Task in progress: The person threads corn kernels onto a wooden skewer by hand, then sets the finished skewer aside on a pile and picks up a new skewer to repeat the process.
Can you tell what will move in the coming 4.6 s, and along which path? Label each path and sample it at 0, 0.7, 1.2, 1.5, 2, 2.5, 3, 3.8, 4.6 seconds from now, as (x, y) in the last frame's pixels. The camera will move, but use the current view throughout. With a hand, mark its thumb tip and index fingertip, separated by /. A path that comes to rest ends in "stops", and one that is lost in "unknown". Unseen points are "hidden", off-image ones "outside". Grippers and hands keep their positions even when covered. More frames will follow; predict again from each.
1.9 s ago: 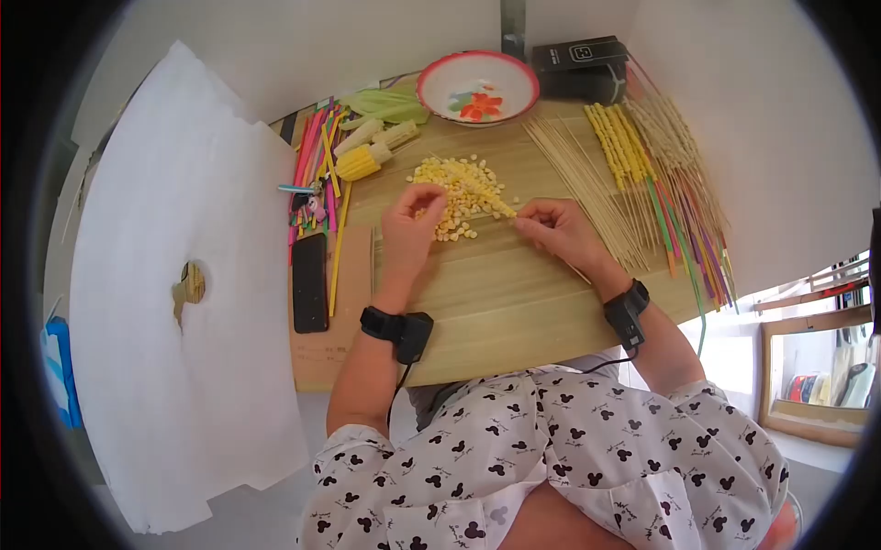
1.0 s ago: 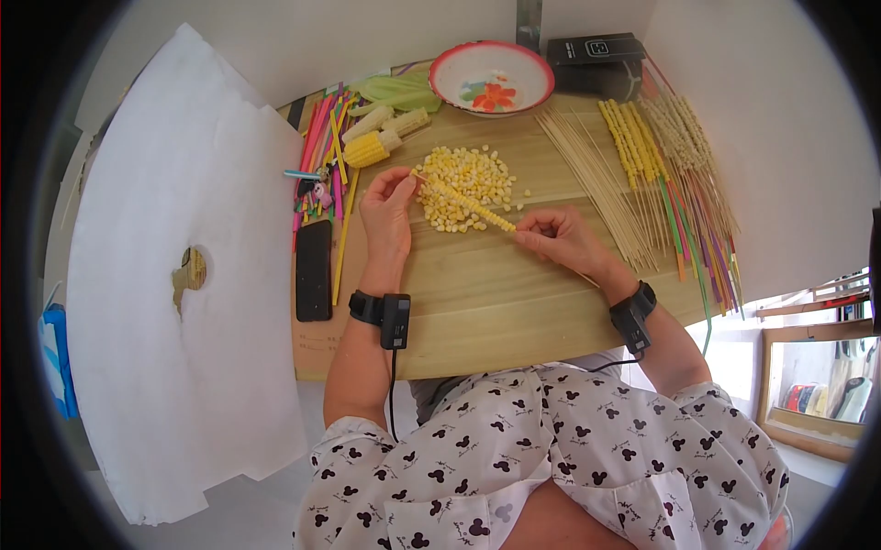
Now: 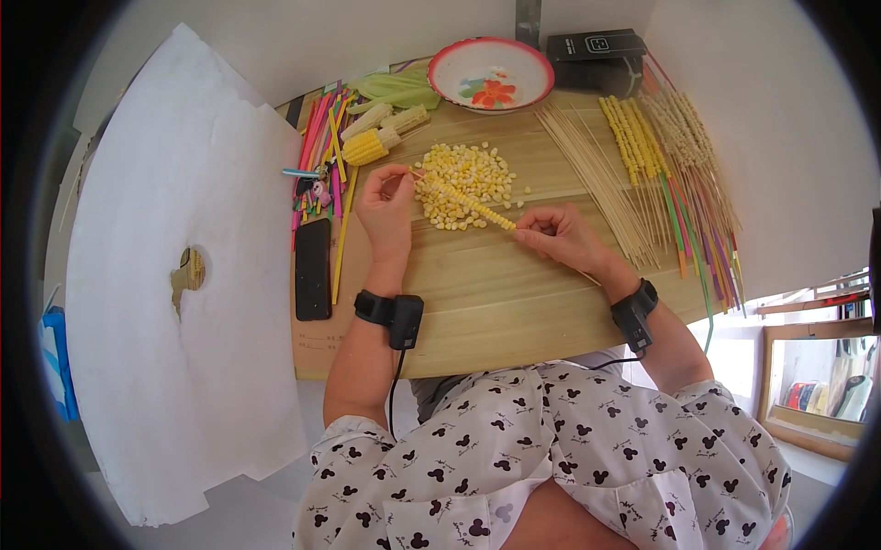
wooden skewer with corn kernels: (491, 216) (492, 216) (493, 212) (490, 214) (494, 213) (496, 213) (497, 211) (450, 193) (461, 190)
left hand: (409, 176)/(405, 170) (411, 179)/(408, 170) (400, 170)/(401, 163) (399, 171)/(405, 170) (406, 172)/(410, 175) (422, 176)/(428, 181) (430, 177)/(439, 180) (412, 174)/(421, 176) (419, 177)/(426, 178)

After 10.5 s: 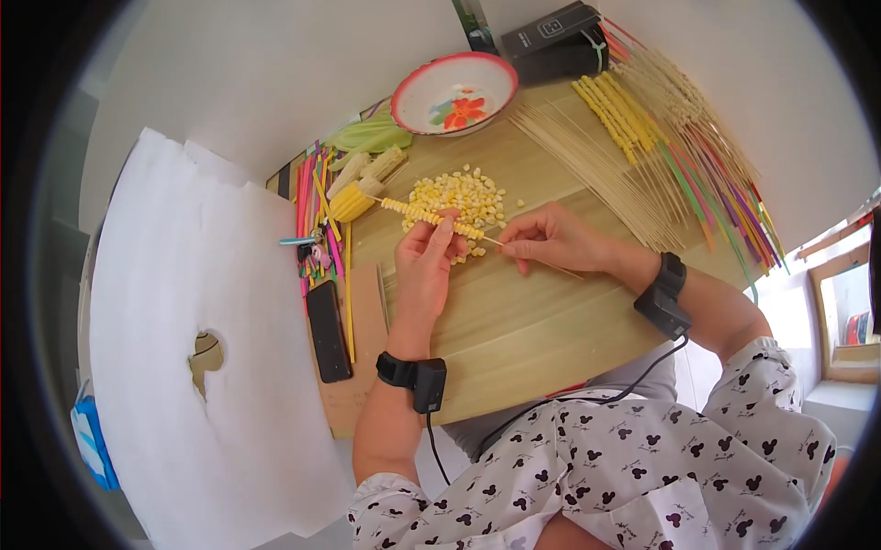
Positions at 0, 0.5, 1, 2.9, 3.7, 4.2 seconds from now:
wooden skewer with corn kernels: (465, 230) (473, 230) (476, 232) (484, 234) stops
left hand: (445, 222)/(456, 213) (465, 230)/(474, 225) (476, 234)/(482, 231) (458, 229)/(465, 224) (471, 231)/(476, 224) (450, 227)/(452, 231)

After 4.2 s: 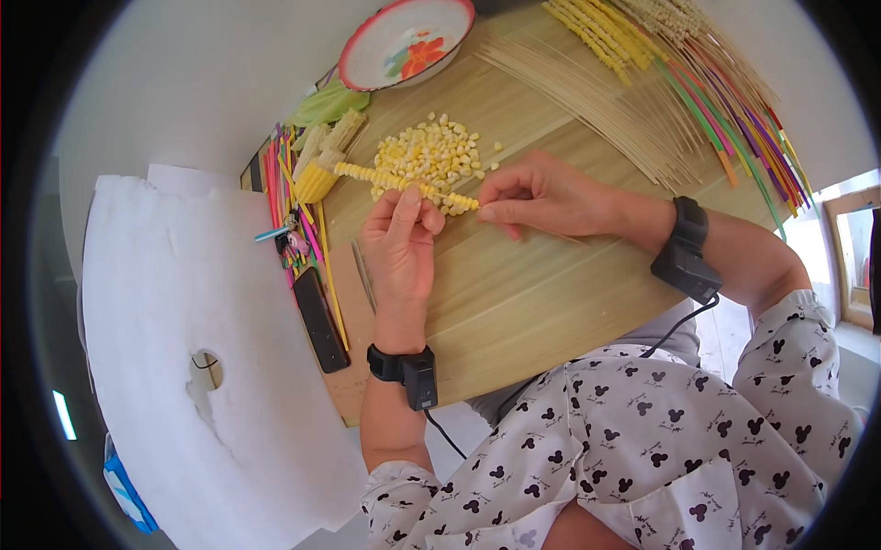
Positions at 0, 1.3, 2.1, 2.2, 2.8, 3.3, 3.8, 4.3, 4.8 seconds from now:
wooden skewer with corn kernels: (449, 198) (449, 197) (447, 202) (447, 200) (446, 204) (446, 204) (433, 207) (431, 207) (439, 210)
left hand: (409, 193)/(412, 197) (404, 192)/(415, 185) (385, 193)/(391, 183) (392, 193)/(397, 183) (349, 193)/(364, 178) (353, 193)/(367, 183) (358, 195)/(365, 186) (370, 198)/(377, 187) (349, 199)/(356, 191)

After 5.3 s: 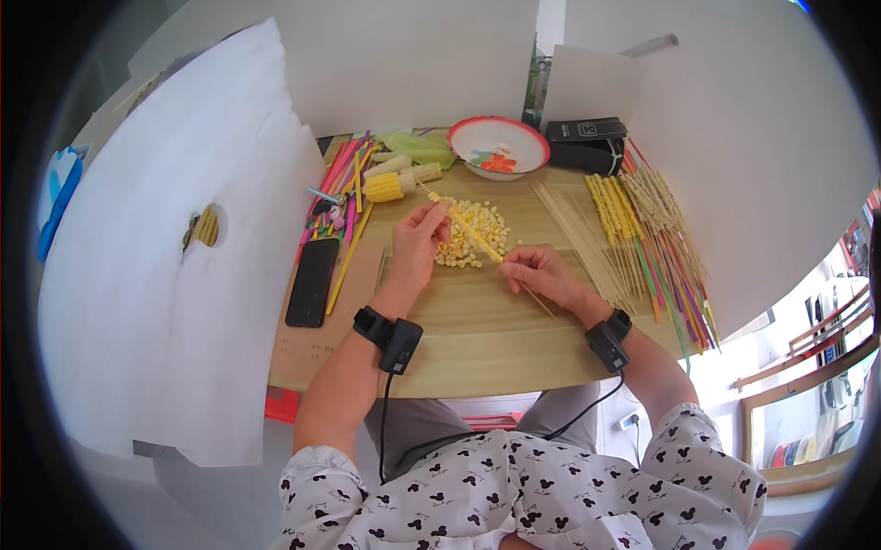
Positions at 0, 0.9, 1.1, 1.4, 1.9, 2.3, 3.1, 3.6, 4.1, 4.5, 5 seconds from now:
wooden skewer with corn kernels: (485, 246) (485, 250) (496, 243) (511, 230) (508, 235) (500, 239) (488, 244) stops
corn kernel: hidden hidden hidden hidden hidden (425, 205) (409, 195) stops
left hand: (439, 208)/(446, 208) (439, 209)/(446, 207) (438, 207)/(443, 205) (432, 218)/(434, 212) (445, 244)/(443, 238) (422, 210)/(424, 207) (400, 200)/(404, 195) stops
right hand: (504, 269)/(503, 278) (504, 269)/(504, 278) (512, 258)/(509, 266) (523, 245)/(517, 253) (521, 251)/(520, 255) (516, 256)/(517, 261) (512, 263)/(512, 269) stops

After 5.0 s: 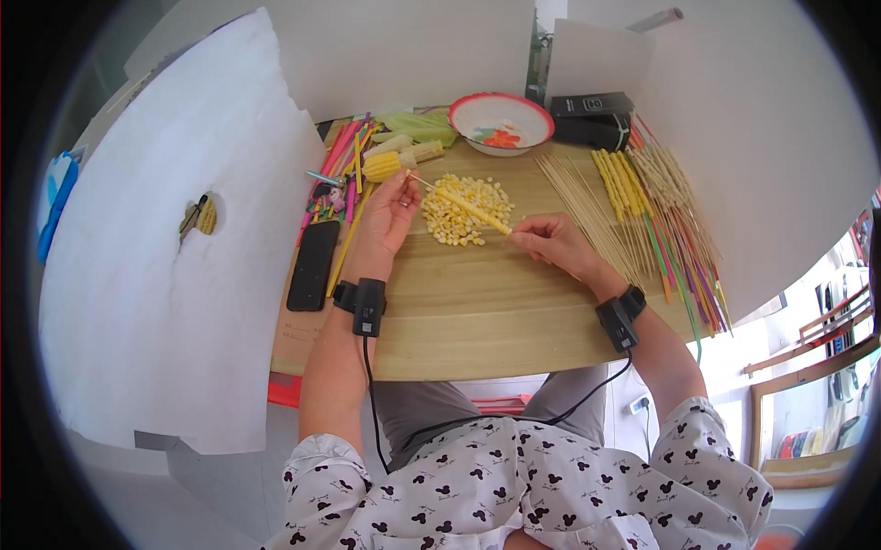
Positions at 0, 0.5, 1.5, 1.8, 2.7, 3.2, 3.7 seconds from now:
wooden skewer with corn kernels: (491, 221) (492, 221) (494, 217) (505, 208) (507, 210) (500, 211) (492, 224)
left hand: (400, 176)/(405, 171) (402, 175)/(409, 173) (428, 187)/(434, 183) (434, 187)/(437, 183) (454, 221)/(452, 214) (414, 185)/(414, 177) (408, 184)/(407, 176)

